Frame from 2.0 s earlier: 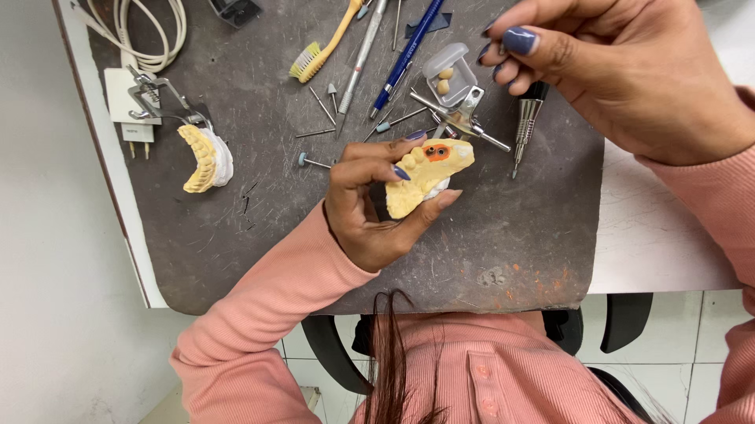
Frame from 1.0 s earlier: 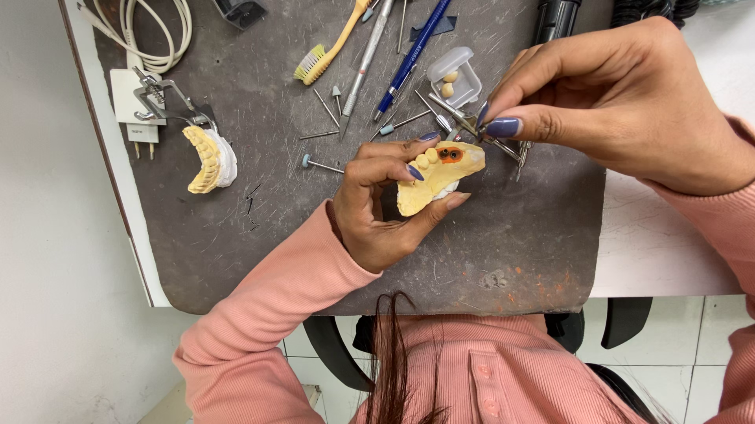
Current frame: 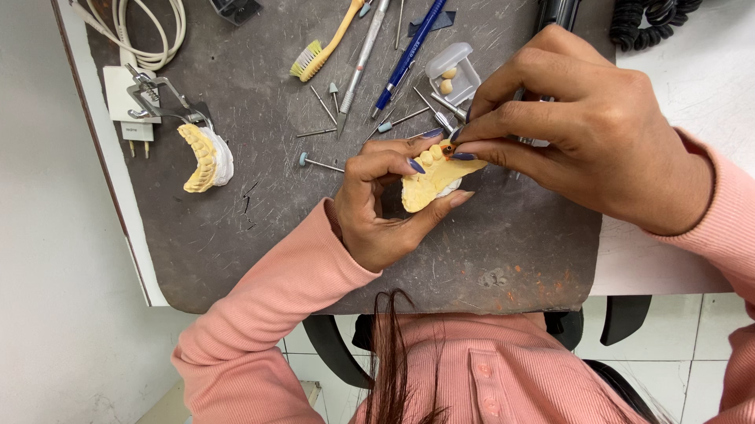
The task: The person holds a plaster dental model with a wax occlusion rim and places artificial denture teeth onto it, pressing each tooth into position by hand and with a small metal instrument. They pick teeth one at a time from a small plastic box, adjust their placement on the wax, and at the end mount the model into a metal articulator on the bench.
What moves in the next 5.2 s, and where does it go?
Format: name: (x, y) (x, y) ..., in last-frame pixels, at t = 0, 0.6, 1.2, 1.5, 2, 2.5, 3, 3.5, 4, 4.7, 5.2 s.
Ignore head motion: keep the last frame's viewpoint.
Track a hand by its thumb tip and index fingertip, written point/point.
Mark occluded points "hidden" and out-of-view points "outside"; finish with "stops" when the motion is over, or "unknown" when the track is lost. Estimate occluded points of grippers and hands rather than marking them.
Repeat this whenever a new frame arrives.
yellow plaster dental model with orange gum and metal hinge: (439, 174) (434, 166) (434, 173) (431, 176) (424, 175) (418, 173) (416, 182) (424, 195) (424, 175) (437, 175) (403, 184)
small dark metal implant abutment: (451, 148) (452, 143) (455, 151) (454, 154) hidden hidden hidden (444, 179) (444, 179) (454, 152) (415, 161)
left hand: (457, 201)/(409, 163) (452, 194)/(405, 152) (455, 203)/(404, 164) (453, 204)/(399, 169) (449, 199)/(390, 169) (444, 194)/(382, 170) (448, 204)/(381, 182) (455, 215)/(375, 213) (462, 199)/(406, 166) (456, 202)/(423, 146) (434, 205)/(387, 154)
right hand: (475, 156)/(472, 130) (500, 166)/(463, 139) (503, 165)/(465, 145) (514, 173)/(462, 142) (496, 177)/(458, 138) (491, 178)/(458, 141) (500, 173)/(469, 145) (524, 151)/(525, 54) (497, 178)/(475, 131) (499, 131)/(474, 116) (510, 131)/(496, 106)

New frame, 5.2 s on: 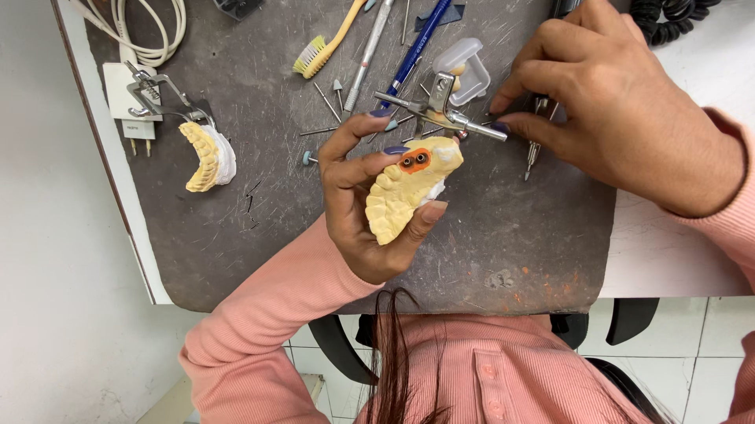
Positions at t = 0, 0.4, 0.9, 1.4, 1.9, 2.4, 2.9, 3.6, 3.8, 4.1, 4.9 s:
yellow plaster dental model with orange gum and metal hinge: (408, 183) (407, 179) (406, 176) (403, 171) (434, 172) (445, 182) (437, 177) (432, 179) (432, 181) (440, 187) (435, 181)
small dark metal implant abutment: (420, 159) (421, 154) (419, 151) (415, 145) (451, 148) (465, 158) (456, 154) (450, 155) (450, 159) hidden hidden
left hand: (439, 204)/(391, 152) (438, 203)/(390, 145) (436, 201)/(390, 141) (434, 191)/(388, 136) (456, 196)/(425, 136) (467, 210)/(439, 147) (458, 200)/(429, 145) (453, 197)/(422, 148) (460, 198)/(422, 153) (468, 203)/(431, 156) (461, 198)/(430, 145)
right hand: (517, 128)/(503, 102) (499, 130)/(498, 114) (501, 116)/(506, 97) (526, 92)/(511, 75) (518, 125)/(524, 82) (494, 154)/(508, 112) (537, 214)/(519, 188) (528, 212)/(494, 185) (524, 170)/(500, 143) (488, 157)/(488, 134) (471, 154)/(473, 131)

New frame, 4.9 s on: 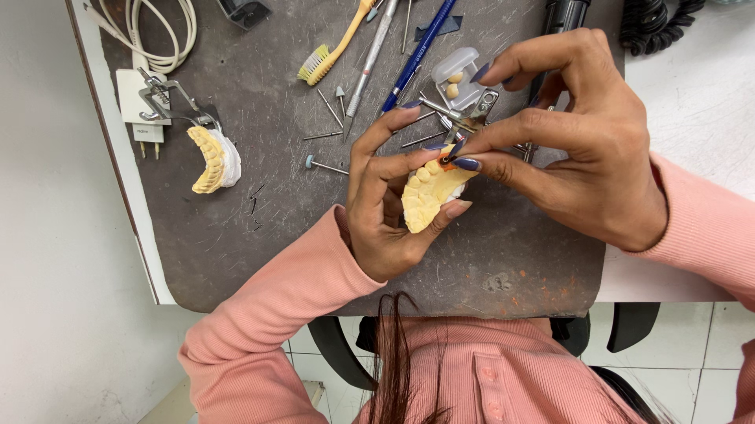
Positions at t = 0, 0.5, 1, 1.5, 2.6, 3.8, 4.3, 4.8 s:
yellow plaster dental model with orange gum and metal hinge: (435, 186) (430, 177) (395, 189) (431, 191) (442, 174) stops
small dark metal implant abutment: hidden (446, 156) (400, 175) (442, 177) (456, 161) stops
left hand: (461, 203)/(430, 150) (451, 194)/(417, 151) (420, 200)/(371, 175) (454, 208)/(410, 161) (463, 186)/(456, 144) stops
right hand: (470, 159)/(472, 137) (536, 133)/(538, 76) (453, 161)/(471, 128) (477, 157)/(486, 122) (511, 196)/(508, 159) (563, 220)/(491, 184) (565, 223)/(492, 183) (557, 218)/(487, 179)

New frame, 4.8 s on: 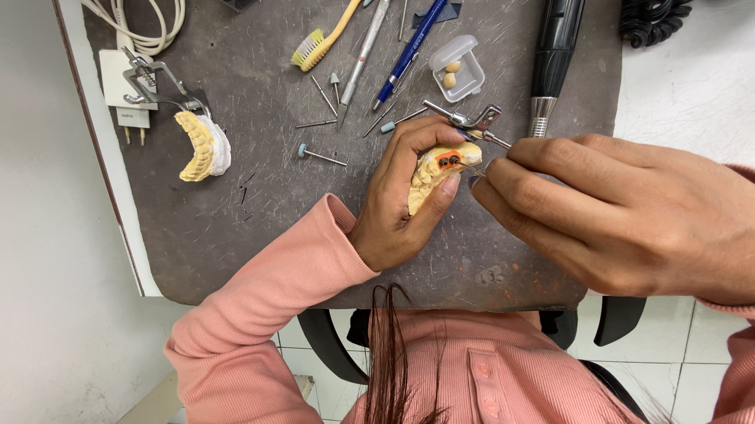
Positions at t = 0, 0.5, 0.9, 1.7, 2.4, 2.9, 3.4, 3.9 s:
yellow plaster dental model with orange gum and metal hinge: (438, 171) (437, 169) (434, 167) (424, 160) (427, 157) (427, 157) (425, 164) (424, 169)
small silver screwdriver: (477, 171) (471, 170) hidden hidden (466, 144) (465, 136) (470, 137) (456, 143)
small dark metal implant abutment: (453, 159) (454, 157) (454, 153) (450, 148) (447, 144) (446, 143) hidden hidden
left hand: (453, 178)/(448, 142) (454, 182)/(449, 138) (454, 179)/(450, 133) (450, 174)/(445, 129) (447, 175)/(445, 123) (448, 170)/(449, 125) (449, 174)/(448, 123) (456, 179)/(459, 133)
right hand: (550, 212)/(482, 173) (531, 209)/(464, 167) (482, 188)/(480, 150) (481, 183)/(460, 156) (445, 177)/(464, 127) (480, 194)/(452, 129) (453, 163)/(434, 134) (463, 164)/(452, 141)

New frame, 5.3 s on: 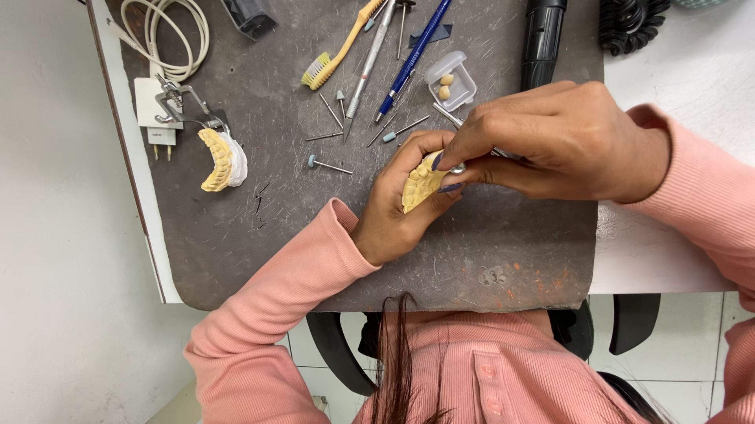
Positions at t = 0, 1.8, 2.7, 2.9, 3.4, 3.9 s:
yellow plaster dental model with orange gum and metal hinge: (426, 178) (422, 171) (423, 176) (424, 176) (384, 160) (395, 159)
small silver screwdriver: (457, 167) (475, 81) (475, 81) (475, 81) (475, 81) hidden
small dark metal implant abutment: hidden (435, 149) hidden hidden (389, 136) (402, 135)
left hand: (458, 194)/(459, 147) (439, 182)/(444, 135) (449, 182)/(439, 130) (449, 184)/(435, 127) (407, 167)/(382, 127) (415, 165)/(393, 129)

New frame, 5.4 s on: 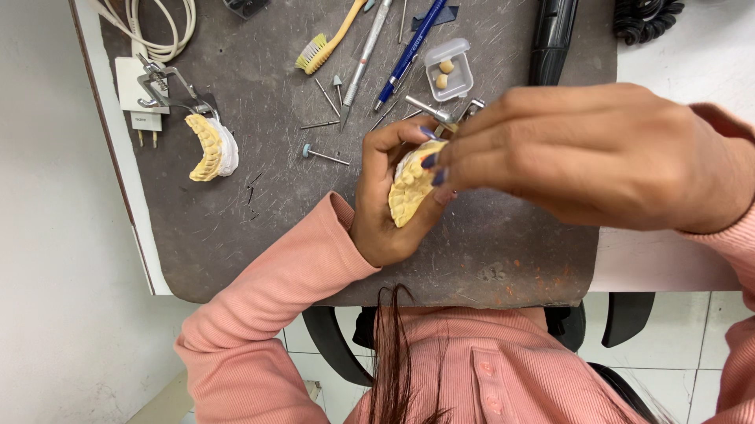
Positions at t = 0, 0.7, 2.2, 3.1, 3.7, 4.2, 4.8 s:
yellow plaster dental model with orange gum and metal hinge: (418, 179) (428, 197) (429, 181) (431, 188) (431, 186) (445, 199) (450, 197)
small silver screwdriver: hidden hidden (474, 175) (479, 174) (476, 167) (512, 19) (496, 25)
small dark metal implant abutment: hidden (450, 182) hidden hidden hidden (468, 192) (473, 190)
left hand: (446, 191)/(417, 140) (449, 205)/(422, 155) (456, 199)/(435, 131) (464, 204)/(444, 140) (461, 202)/(445, 134) (462, 209)/(460, 162) (470, 205)/(470, 169)
right hand: (497, 189)/(469, 168) (510, 231)/(480, 206) (475, 187)/(464, 167) (479, 190)/(464, 165) (472, 182)/(449, 157) (549, 24)/(549, 10) (533, 25)/(548, 15)

